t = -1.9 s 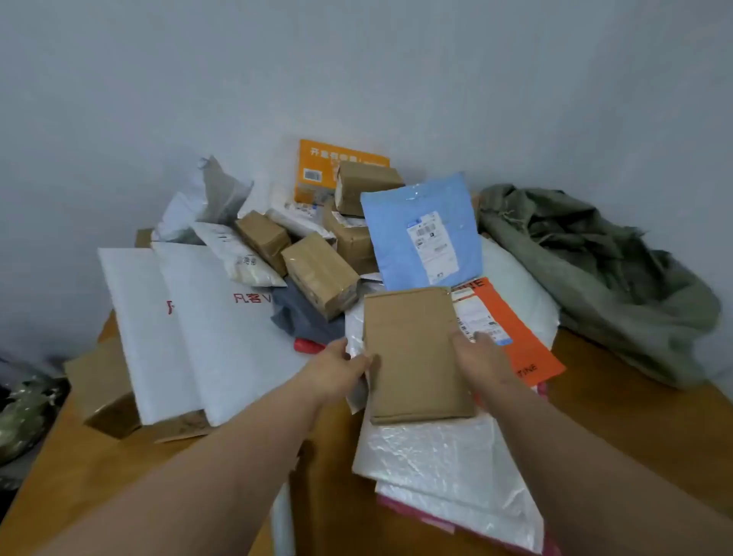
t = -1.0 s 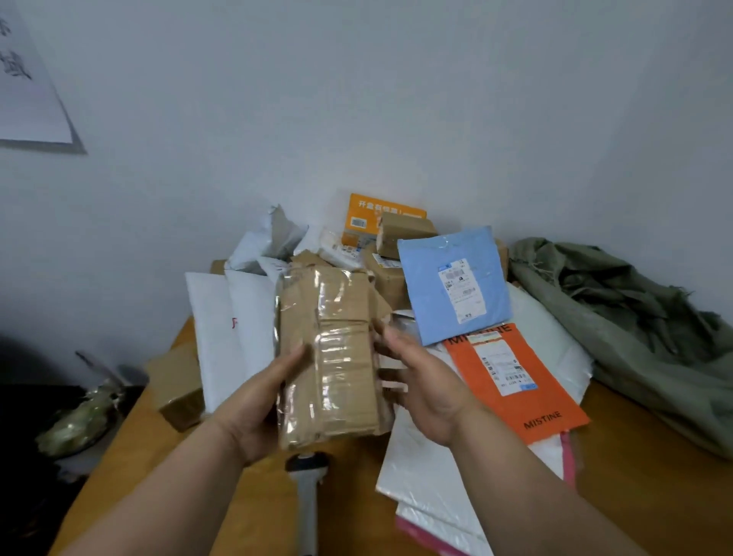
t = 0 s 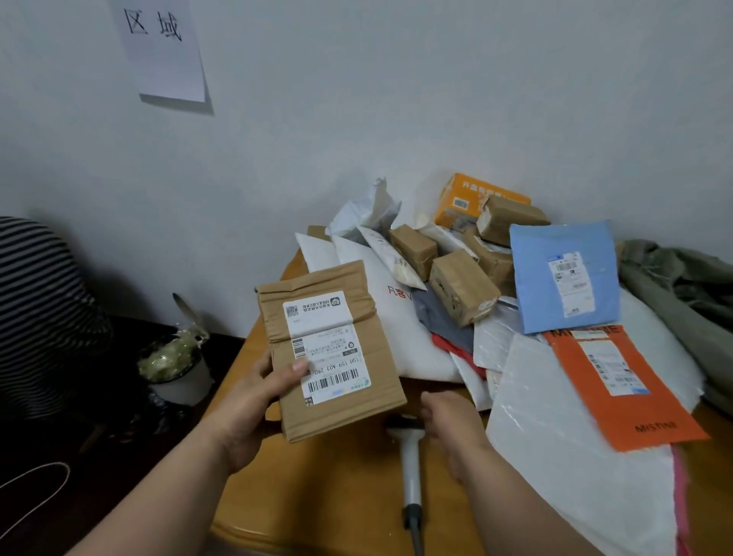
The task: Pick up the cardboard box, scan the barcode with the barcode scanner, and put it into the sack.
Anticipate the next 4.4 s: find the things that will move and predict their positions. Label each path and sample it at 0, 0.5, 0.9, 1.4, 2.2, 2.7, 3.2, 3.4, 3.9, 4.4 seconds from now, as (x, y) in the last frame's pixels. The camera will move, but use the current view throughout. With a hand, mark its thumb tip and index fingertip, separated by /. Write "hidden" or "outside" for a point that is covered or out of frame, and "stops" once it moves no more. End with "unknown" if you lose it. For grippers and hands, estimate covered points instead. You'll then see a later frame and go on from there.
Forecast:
brown cardboard box: (330, 350) (325, 372) (335, 377) (359, 359) (440, 364) (491, 362) (574, 332) (645, 326) outside outside
handheld barcode scanner: (410, 459) (413, 460) (444, 444) (510, 466) (644, 521) (706, 519) outside outside outside outside
left hand: (311, 368)/(308, 343) (308, 390)/(301, 365) (317, 423)/(316, 383) (353, 386)/(326, 345) (467, 403)/(399, 348) (512, 392)/(463, 357) (606, 346)/(568, 315) (697, 336)/(639, 315) outside outside
right hand: (422, 396)/(418, 405) (396, 458)/(408, 450) (423, 433)/(432, 429) (473, 461)/(478, 465) (609, 531)/(613, 543) (671, 522)/(674, 529) outside outside outside outside

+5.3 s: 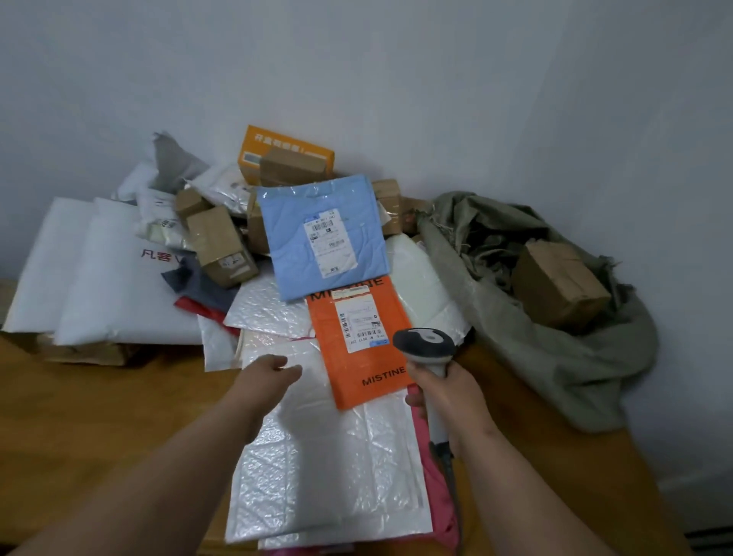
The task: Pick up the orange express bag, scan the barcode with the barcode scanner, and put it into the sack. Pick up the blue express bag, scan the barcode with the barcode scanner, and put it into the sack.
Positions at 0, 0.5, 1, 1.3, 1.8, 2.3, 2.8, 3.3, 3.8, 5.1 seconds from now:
handheld barcode scanner: (429, 373) (421, 353) (417, 349) (377, 368) (375, 378) (466, 364) (563, 294) (508, 307) (418, 399) (386, 328)
orange express bag: (364, 339) (362, 344) (341, 331) (314, 325) (316, 322) (384, 306) (487, 254) (504, 269) stops
blue express bag: (323, 236) (323, 236) (323, 236) (323, 236) (323, 236) (323, 236) (323, 236) (323, 236) (323, 236) (351, 304)
left hand: (302, 369)/(284, 360) (340, 345)/(342, 342) (312, 329)/(321, 322) (278, 320)/(289, 314) (274, 320)/(285, 314) (341, 298)/(355, 286) (490, 229)/(480, 225) (398, 257)/(380, 248) (276, 378)/(252, 368) (329, 321)/(318, 319)
right hand: (404, 359)/(412, 366) (400, 339)/(406, 343) (392, 341)/(396, 347) (356, 367)/(361, 367) (352, 371)/(358, 387) (439, 350)/(447, 354) (543, 282)/(549, 280) (488, 298)/(490, 301) (398, 393)/(403, 389) (368, 321)/(372, 323)

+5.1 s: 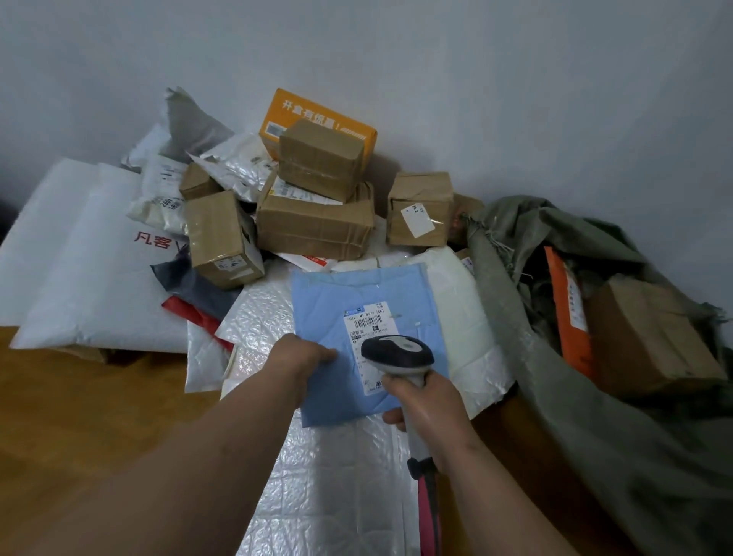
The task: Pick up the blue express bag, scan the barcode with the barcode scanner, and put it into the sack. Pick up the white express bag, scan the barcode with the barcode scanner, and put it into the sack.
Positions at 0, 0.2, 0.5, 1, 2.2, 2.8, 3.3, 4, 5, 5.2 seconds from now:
handheld barcode scanner: (405, 386) (420, 393) (429, 409) (430, 434) (676, 399) (649, 381) (482, 422) (393, 484) (570, 458) (626, 513)
blue express bag: (366, 340) (361, 333) (353, 318) (347, 323) (581, 299) (591, 300) (589, 337) stops
white bubble express bag: (338, 481) (338, 481) (338, 481) (338, 481) (338, 481) (338, 481) (338, 481) (312, 496) (403, 395) (398, 385)
left hand: (336, 356)/(325, 347) (320, 344)/(316, 329) (308, 330)/(304, 313) (297, 333)/(295, 311) (536, 285)/(527, 262) (554, 268)/(528, 233) (339, 338)/(314, 313) (240, 468)/(225, 452) (393, 406)/(388, 374) (321, 419)/(270, 384)
right hand: (384, 373)/(389, 374) (399, 388)/(404, 383) (407, 416)/(405, 411) (407, 444)/(409, 450) (639, 382)/(658, 371) (619, 366)/(639, 358) (457, 415)/(457, 412) (372, 477)/(380, 477) (484, 509)/(480, 452) (507, 552)/(490, 489)

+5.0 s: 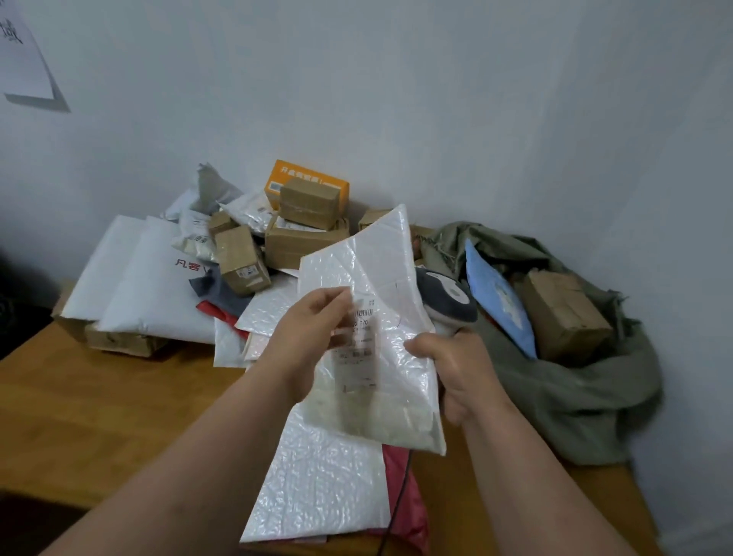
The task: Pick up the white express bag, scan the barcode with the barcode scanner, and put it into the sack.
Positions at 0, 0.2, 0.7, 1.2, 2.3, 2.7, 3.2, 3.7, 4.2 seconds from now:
handheld barcode scanner: (447, 319) (463, 325) (451, 358) (397, 374) (414, 381) (458, 371) (535, 359) (565, 323) (526, 328)
white bubble express bag: (369, 332) (365, 330) (336, 314) (316, 296) (343, 294) (383, 281) (478, 258) (504, 272) (506, 284)
left hand: (348, 290)/(349, 289) (314, 322)/(281, 326) (270, 321)/(270, 318) (257, 313)/(258, 305) (282, 307)/(283, 299) (327, 293)/(330, 286) (448, 248)/(452, 242) (490, 259)/(476, 251) (452, 250)/(431, 243)
right hand: (405, 352)/(404, 329) (409, 354)/(403, 333) (414, 350)/(423, 350) (370, 380)/(378, 391) (389, 388)/(393, 388) (432, 371)/(438, 369) (510, 351)/(512, 355) (543, 320)/(548, 318) (503, 324)/(510, 320)

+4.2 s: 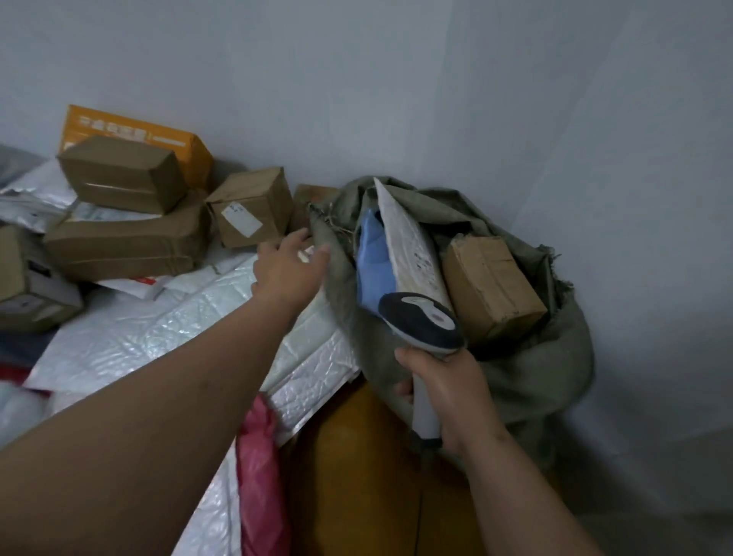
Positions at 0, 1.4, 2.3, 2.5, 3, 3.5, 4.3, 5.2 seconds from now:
handheld barcode scanner: (424, 355) (158, 516) (235, 490) (246, 525) (234, 552) (188, 549) (204, 541) (395, 436)
white express bag marked 2004: (215, 510) (154, 503) (205, 447) (216, 474) (197, 409) (138, 384) (133, 391) (293, 263)
left hand: (326, 239)/(303, 227) outside/(147, 483) (63, 507)/(75, 474) outside/(115, 527) (83, 497)/(91, 457) (42, 487)/(34, 443) (51, 489)/(42, 444) (231, 281)/(230, 246)
right hand: (393, 352)/(403, 344) (97, 541)/(105, 521) (190, 489)/(197, 484) (205, 521)/(212, 516) (195, 541)/outside (142, 539)/(139, 554) (158, 531)/(154, 554) (358, 415)/(360, 422)

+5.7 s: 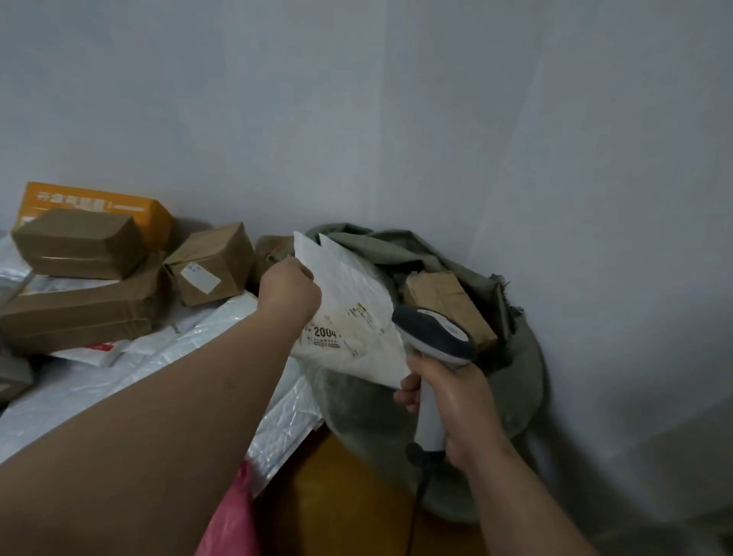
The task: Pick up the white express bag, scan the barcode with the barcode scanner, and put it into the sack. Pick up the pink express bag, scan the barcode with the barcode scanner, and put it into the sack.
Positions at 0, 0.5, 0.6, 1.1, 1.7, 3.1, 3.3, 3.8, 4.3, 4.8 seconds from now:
handheld barcode scanner: (433, 371) (434, 378) (417, 388) outside outside (332, 476) (327, 475) (304, 483) (190, 527) outside
white express bag marked 2004: (349, 315) (367, 313) stops
pink express bag: (229, 522) (229, 522) (229, 522) (229, 522) (220, 514) (291, 379) (269, 398) (193, 372) (185, 369) (182, 364)
left hand: (297, 283)/(305, 277) (337, 288)/(313, 256) (312, 297)/(283, 272) outside/(59, 550) outside (153, 466)/(124, 435) (125, 463)/(133, 443) (66, 494)/(54, 476) (95, 534)/(88, 497) (98, 543)/(94, 502)
right hand: (405, 361)/(404, 365) (408, 371)/(407, 376) (391, 382)/(390, 385) outside outside (256, 496)/(309, 448) (262, 497)/(290, 454) (268, 469)/(288, 473) (145, 504)/(150, 514) (81, 544)/(88, 555)

